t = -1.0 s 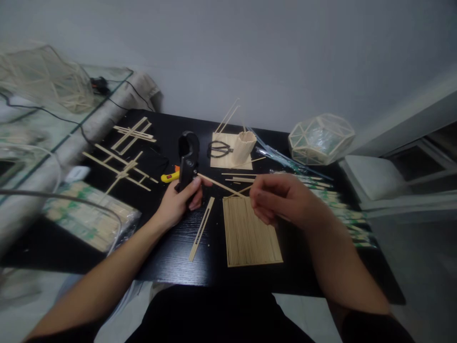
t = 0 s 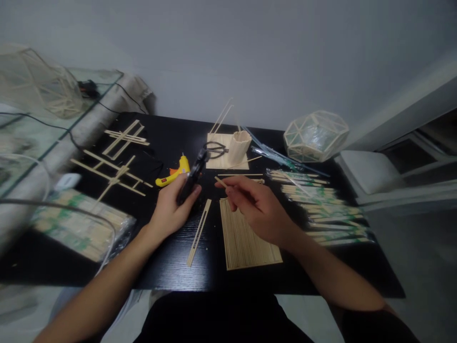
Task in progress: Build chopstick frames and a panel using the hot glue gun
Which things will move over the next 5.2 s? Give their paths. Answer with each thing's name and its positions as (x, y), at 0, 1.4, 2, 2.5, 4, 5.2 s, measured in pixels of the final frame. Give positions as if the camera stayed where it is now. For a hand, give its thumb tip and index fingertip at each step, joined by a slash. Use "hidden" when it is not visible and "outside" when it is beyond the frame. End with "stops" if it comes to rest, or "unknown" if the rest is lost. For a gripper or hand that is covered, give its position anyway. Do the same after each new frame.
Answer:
black cutting pliers: (192, 177) (209, 192) (208, 192) (208, 193) (204, 186) (200, 197)
single wooden chopstick: (228, 188) (229, 190) (225, 187) (224, 191) (227, 190) (268, 199)
left hand: (199, 187)/(200, 178) (207, 199)/(208, 190) (202, 200)/(197, 204) (201, 199)/(194, 205) (206, 196)/(198, 207) (198, 206)/(185, 198)
right hand: (227, 189)/(216, 188) (224, 190)/(215, 188) (223, 190)/(215, 192) (222, 192)/(226, 208) (225, 189)/(223, 205) (274, 187)/(277, 184)

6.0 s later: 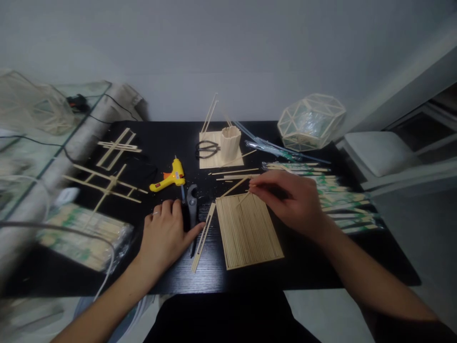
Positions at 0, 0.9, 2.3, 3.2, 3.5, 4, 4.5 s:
left hand: (199, 221)/(178, 204) (243, 182)/(244, 181) (245, 182)/(243, 185) (247, 180)/(241, 186) (247, 180)/(239, 187) (244, 182)/(241, 186) (247, 183)/(244, 183)
right hand: (253, 188)/(249, 188) (250, 177)/(250, 179) (248, 173)/(249, 173) (248, 175)/(248, 173) (248, 176)/(249, 170) (246, 178)/(248, 171) (245, 178)/(248, 171)

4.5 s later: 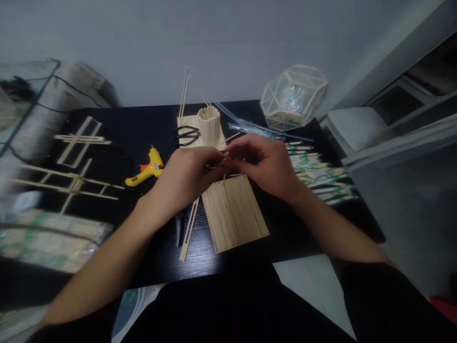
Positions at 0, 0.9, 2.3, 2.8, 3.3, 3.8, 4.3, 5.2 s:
black cutting pliers: (179, 226) (179, 226) (179, 226) (179, 226) (179, 226) (179, 226) (168, 205) (163, 201)
single wooden chopstick: (224, 176) (226, 171) (227, 173) (227, 174) (230, 170) (230, 218) (214, 223) (220, 209)
left hand: (227, 167)/(225, 168) (174, 198)/(172, 195) (225, 154)/(226, 157) (226, 155)/(226, 159) (182, 151)/(184, 150) (183, 220)/(146, 195) (173, 221)/(155, 197) (157, 216)/(157, 205)
right hand: (223, 162)/(226, 154) (222, 166)/(225, 154) (223, 168)/(225, 159) (223, 167)/(224, 161) (231, 160)/(236, 154) (229, 218)/(232, 208) (205, 220)/(207, 217) (206, 214)/(227, 210)

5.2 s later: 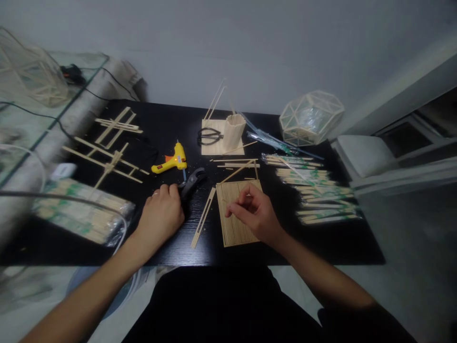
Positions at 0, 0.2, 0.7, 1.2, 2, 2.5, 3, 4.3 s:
black cutting pliers: (188, 189) (185, 191) (207, 207) (209, 210) (207, 204) (206, 207) (207, 204) (189, 195)
single wooden chopstick: (239, 203) (238, 201) (228, 198) (227, 201) (222, 200) (224, 207) (236, 217) (256, 232)
left hand: (173, 203)/(174, 193) (180, 207)/(179, 191) (200, 221)/(203, 204) (204, 223)/(206, 210) (201, 216)/(202, 210) (205, 217)/(200, 212) (207, 214)/(195, 220) (186, 202)/(171, 214)
right hand: (226, 205)/(245, 205) (228, 200)/(246, 204) (225, 202)/(245, 204) (220, 205)/(246, 203) (225, 203)/(225, 207) (221, 205)/(224, 220) (222, 203)/(223, 213) (234, 216)/(228, 190)

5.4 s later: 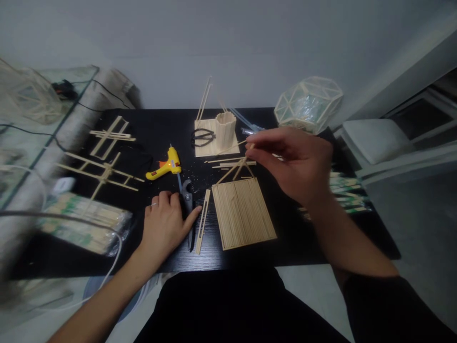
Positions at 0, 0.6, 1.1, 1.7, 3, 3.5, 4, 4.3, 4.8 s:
single wooden chopstick: (242, 166) (239, 174) stops
left hand: (197, 206)/(177, 201) (239, 167)/(238, 163) (242, 166)/(236, 169) (243, 166)/(234, 171) (241, 166)/(233, 171) stops
right hand: (248, 151)/(246, 143) (243, 163)/(242, 163) (243, 160)/(243, 163) (241, 165)/(241, 160) (241, 161)/(241, 157) stops

